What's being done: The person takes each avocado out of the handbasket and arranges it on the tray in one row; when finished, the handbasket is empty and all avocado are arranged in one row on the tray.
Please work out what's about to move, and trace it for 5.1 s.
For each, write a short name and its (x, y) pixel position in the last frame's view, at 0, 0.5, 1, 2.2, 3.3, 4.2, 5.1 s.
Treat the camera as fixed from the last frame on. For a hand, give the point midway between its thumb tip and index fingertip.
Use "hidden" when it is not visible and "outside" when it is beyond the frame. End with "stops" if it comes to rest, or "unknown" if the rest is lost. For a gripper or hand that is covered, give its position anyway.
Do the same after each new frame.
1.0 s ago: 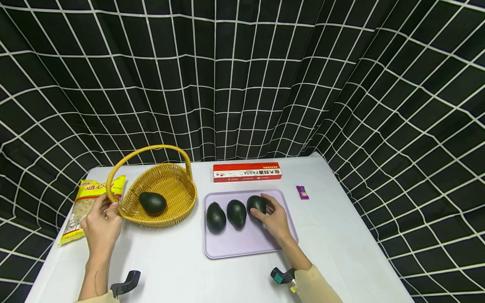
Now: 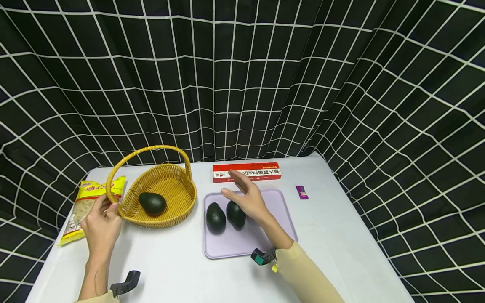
dark green avocado: (152, 203) (152, 203) (152, 203) (154, 204) (156, 200) (161, 193) (176, 189)
right hand: (231, 180) (192, 182) (167, 190) (159, 196) (159, 197) (165, 191) (182, 187)

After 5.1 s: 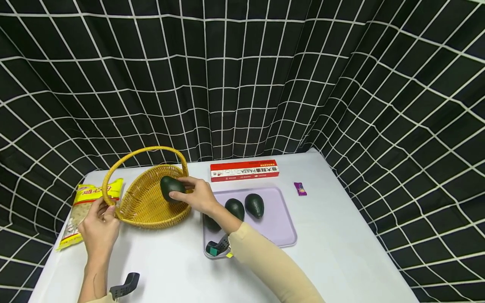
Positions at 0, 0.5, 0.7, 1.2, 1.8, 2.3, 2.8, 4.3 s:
dark green avocado: (173, 189) (189, 183) (199, 181) (222, 177) (247, 176) (261, 181) (271, 190) (276, 204)
right hand: (178, 187) (195, 181) (206, 178) (228, 174) (253, 175) (267, 179) (279, 188) (282, 200)

